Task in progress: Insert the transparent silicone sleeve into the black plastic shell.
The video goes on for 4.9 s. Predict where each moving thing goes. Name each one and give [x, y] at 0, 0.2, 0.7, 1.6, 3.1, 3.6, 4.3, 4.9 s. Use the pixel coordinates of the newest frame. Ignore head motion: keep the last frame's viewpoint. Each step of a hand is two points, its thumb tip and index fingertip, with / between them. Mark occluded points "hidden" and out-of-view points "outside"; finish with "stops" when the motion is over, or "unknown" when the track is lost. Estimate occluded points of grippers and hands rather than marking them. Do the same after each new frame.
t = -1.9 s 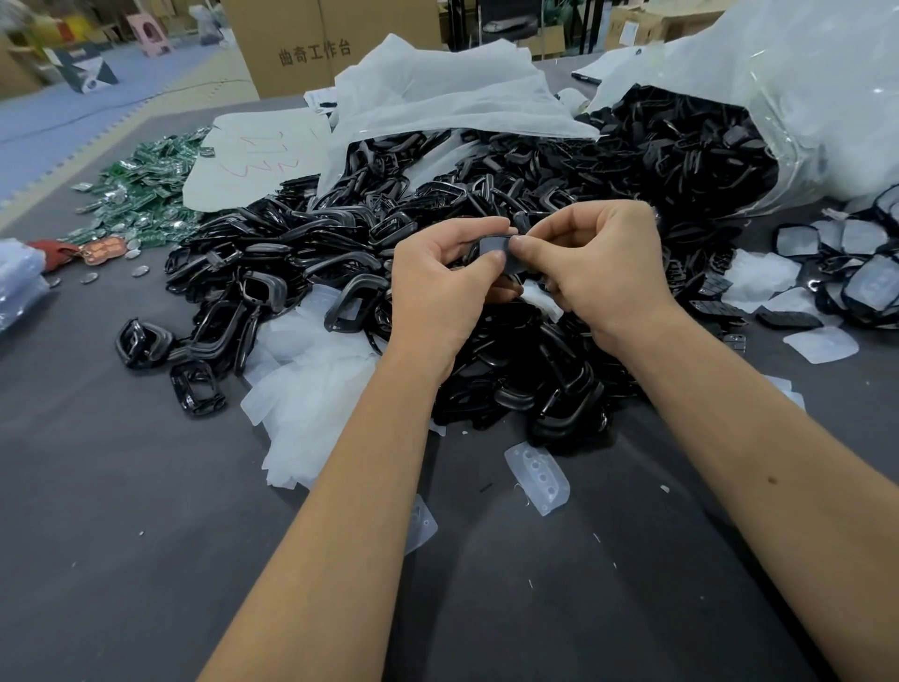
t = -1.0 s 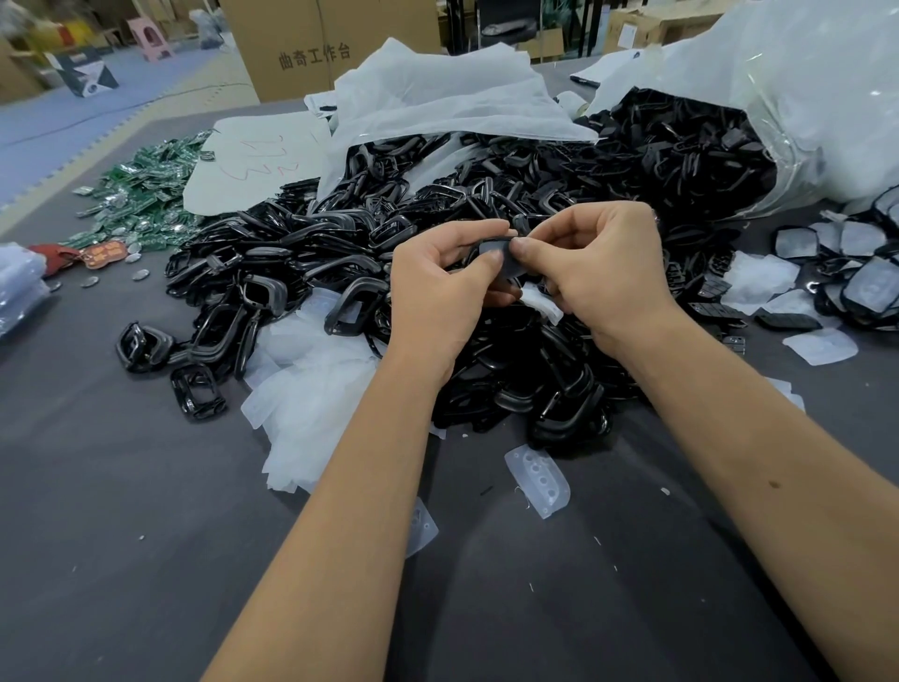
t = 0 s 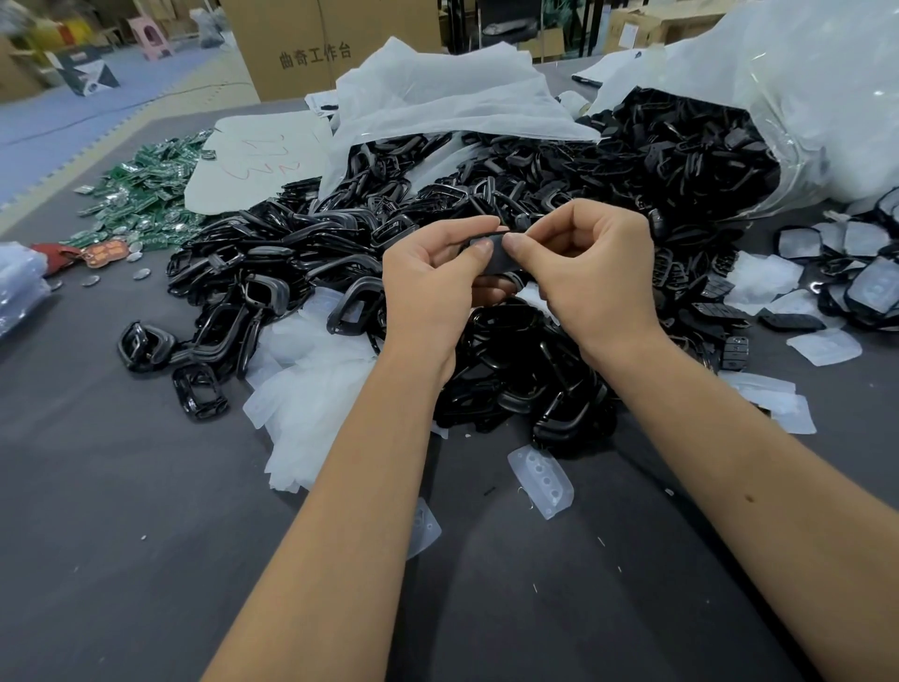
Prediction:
left hand: [484, 253]/[497, 233] [482, 249]/[495, 230] [476, 243]/[486, 228] [487, 248]/[490, 230] [500, 251]/[477, 249] [488, 252]/[486, 240] [488, 250]/[495, 239] [454, 210]/[485, 233]
right hand: [508, 235]/[527, 246] [508, 236]/[533, 238] [525, 215]/[529, 251] [516, 236]/[523, 236] [507, 254]/[505, 250] [514, 247]/[513, 242] [524, 239]/[517, 248] [505, 245]/[495, 232]

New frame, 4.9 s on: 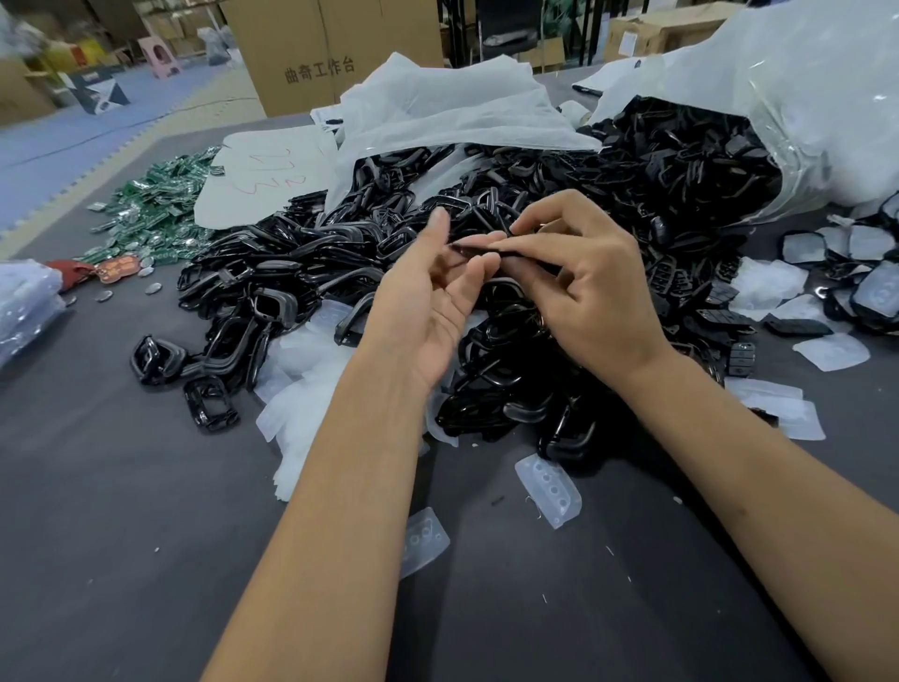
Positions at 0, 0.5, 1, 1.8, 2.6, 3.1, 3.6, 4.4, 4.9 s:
left hand: [458, 223]/[489, 244] [480, 239]/[487, 243] [479, 235]/[489, 241] [494, 260]/[495, 256] [481, 262]/[498, 256] [482, 261]/[484, 249] [473, 262]/[485, 248] [468, 252]/[498, 243] [509, 266]/[512, 249]
right hand: [509, 256]/[498, 244] [515, 249]/[507, 236] [513, 249]/[520, 233] [562, 241]/[546, 228] [521, 248]/[531, 257] [553, 223]/[545, 243] [534, 242]/[518, 242] [554, 210]/[513, 258] [522, 249]/[528, 249]

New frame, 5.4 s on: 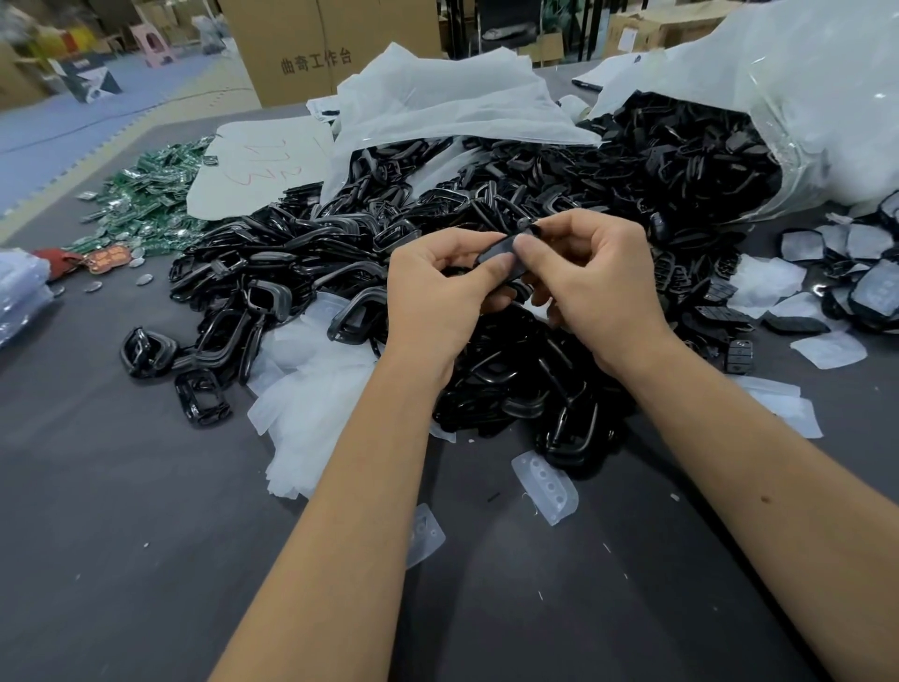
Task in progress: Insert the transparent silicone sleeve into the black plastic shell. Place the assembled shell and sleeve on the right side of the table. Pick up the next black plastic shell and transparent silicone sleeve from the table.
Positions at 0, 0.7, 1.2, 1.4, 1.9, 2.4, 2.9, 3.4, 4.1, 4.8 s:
black plastic key shell: [503, 256] [506, 259] [500, 225] [499, 237] [502, 240] [508, 238] [696, 268] [897, 280] hidden hidden
transparent silicone sleeve: [503, 255] [512, 260] hidden hidden hidden hidden hidden outside hidden hidden
left hand: [508, 264]/[510, 246] [502, 266]/[503, 245] [460, 216]/[482, 234] [473, 228]/[482, 232] [478, 229]/[493, 235] [481, 238]/[490, 210] [646, 276]/[672, 262] [841, 302]/[855, 283] [476, 288]/[460, 256] [492, 266]/[475, 262]
right hand: [522, 236]/[524, 245] [549, 239]/[543, 224] [525, 229]/[515, 243] [516, 236]/[508, 251] [526, 246]/[523, 224] [528, 257]/[523, 221] [726, 279]/[686, 260] outside [619, 307]/[582, 294] [511, 233]/[505, 243]

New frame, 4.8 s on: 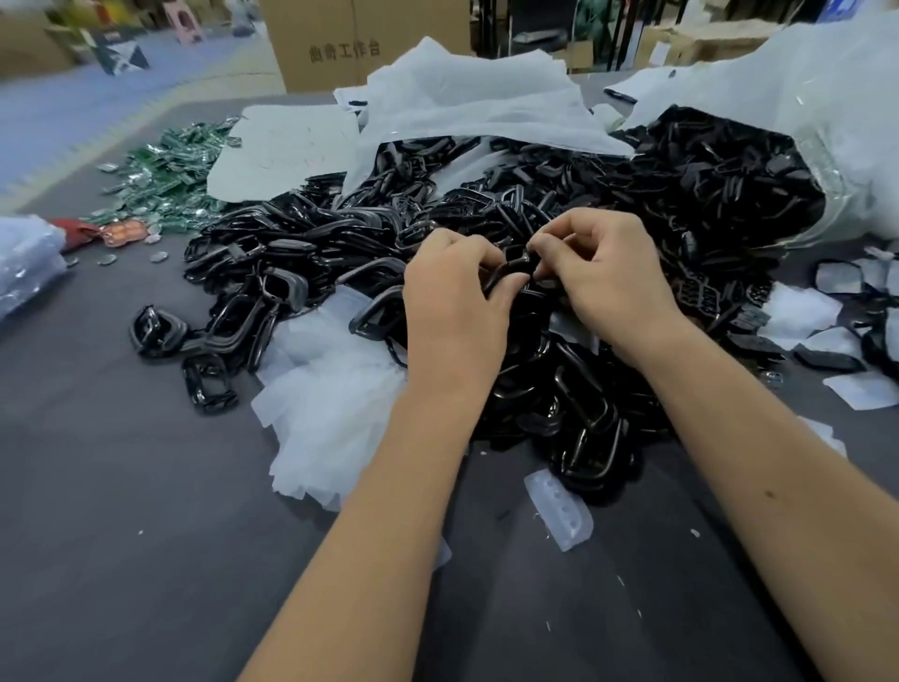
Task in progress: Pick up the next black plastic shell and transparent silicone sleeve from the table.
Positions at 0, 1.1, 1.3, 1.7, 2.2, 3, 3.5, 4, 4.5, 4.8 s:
black plastic key shell: [501, 273] [476, 251] [482, 253] [477, 245] [495, 258] [502, 265] [501, 265] [505, 269] stops
black plastic button insert: [539, 253] [524, 257] [524, 255] [550, 243] [577, 242] [510, 261] stops
left hand: [516, 273]/[499, 268] [467, 250]/[485, 242] [467, 243]/[472, 247] [457, 241]/[461, 218] [477, 266]/[476, 246] [471, 271]/[487, 248] [469, 273]/[490, 248] [476, 272]/[490, 253] [480, 271]/[490, 248] [492, 276]/[495, 256]
right hand: [537, 240]/[531, 250] [518, 274]/[531, 235] [531, 252]/[531, 237] [557, 231]/[554, 236] [566, 243]/[571, 233] [532, 250]/[530, 247] [529, 257]/[522, 252] [525, 260]/[538, 252] [512, 258]/[534, 248] [511, 264]/[529, 259]

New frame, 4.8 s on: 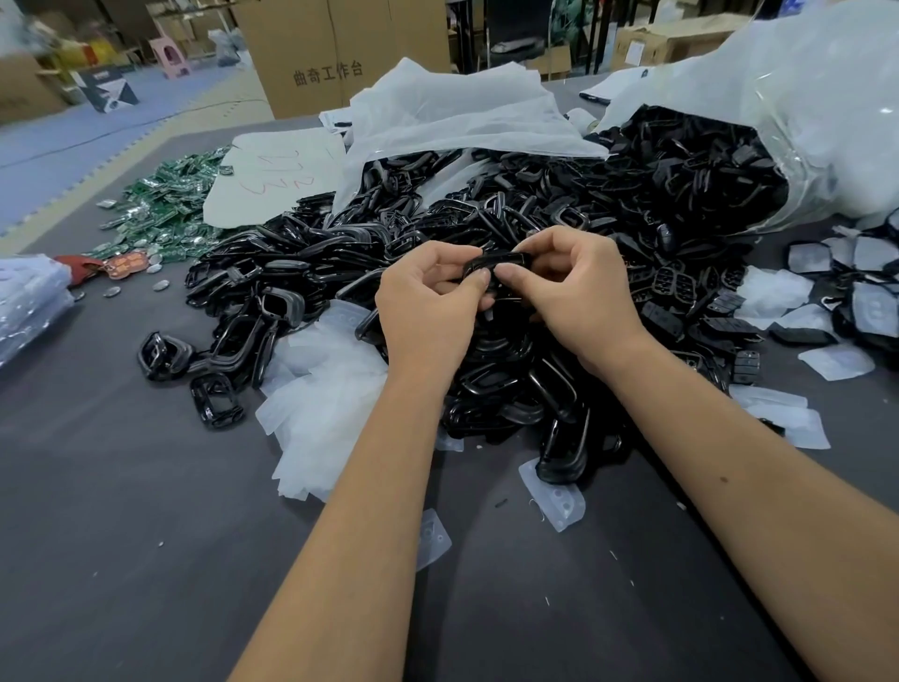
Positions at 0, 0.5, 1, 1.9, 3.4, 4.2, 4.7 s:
black plastic key shell: [494, 270] [487, 266] [468, 252] [467, 254] [444, 228] [433, 226] [430, 227]
black plastic button insert: [494, 270] [487, 266] [470, 252] [471, 254] [450, 226] [437, 225] [434, 225]
transparent silicone sleeve: hidden hidden hidden hidden [469, 335] [479, 283] [509, 262]
left hand: [479, 280]/[480, 261] [482, 272]/[471, 261] [458, 261]/[446, 253] [457, 260]/[446, 254] [436, 236]/[421, 232] [424, 235]/[409, 232] [419, 235]/[404, 233]
right hand: [496, 268]/[513, 262] [499, 260]/[512, 259] [505, 322]/[504, 300] [541, 351]/[562, 335] [456, 345]/[461, 314] [499, 265]/[518, 277] [514, 270]/[527, 260]

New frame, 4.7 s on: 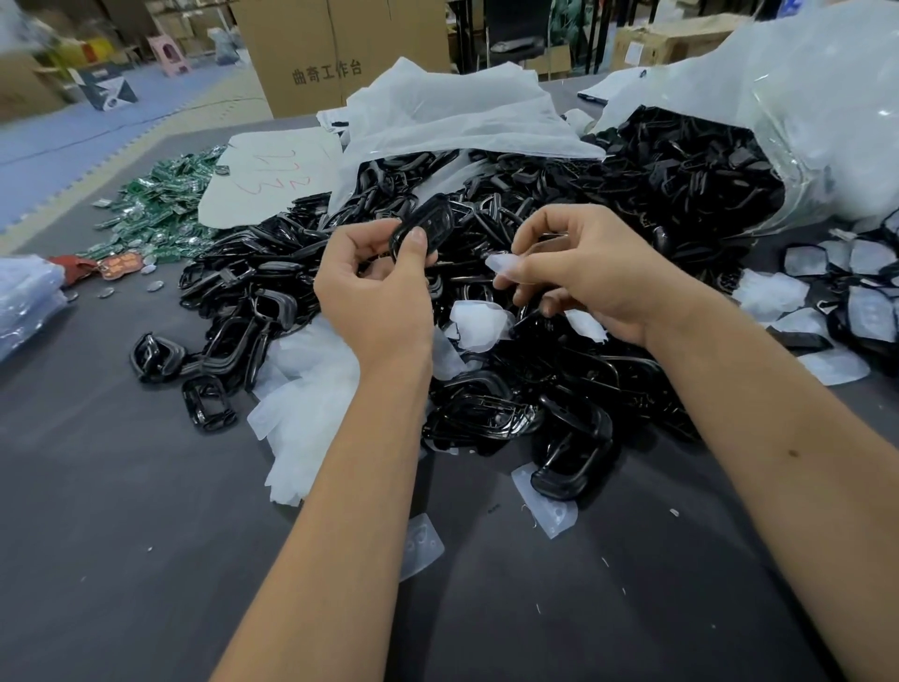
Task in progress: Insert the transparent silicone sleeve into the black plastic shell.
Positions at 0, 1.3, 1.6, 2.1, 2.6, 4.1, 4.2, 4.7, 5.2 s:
black plastic key shell: [423, 229] [473, 245] [479, 244] [492, 251] [494, 247] [493, 247] [493, 247] [501, 251] [498, 253]
black plastic button insert: [427, 228] [477, 244] [481, 243] hidden hidden hidden hidden hidden hidden
transparent silicone sleeve: [503, 264] [521, 215] [507, 235] [496, 249] [498, 246] [495, 247] [495, 247] [502, 251] [499, 253]
left hand: [413, 238]/[397, 235] [463, 250]/[457, 236] [460, 254]/[464, 234] [461, 270]/[484, 235] [472, 262]/[487, 229] [474, 256]/[474, 231] [474, 255]/[478, 231] [484, 254]/[483, 241] [485, 255]/[485, 239]
right hand: [508, 273]/[521, 263] [530, 207]/[548, 206] [519, 219]/[530, 218] [506, 230]/[531, 236] [509, 224]/[530, 232] [513, 227]/[511, 243] [513, 228]/[513, 241] [523, 236]/[500, 241] [505, 246]/[493, 241]

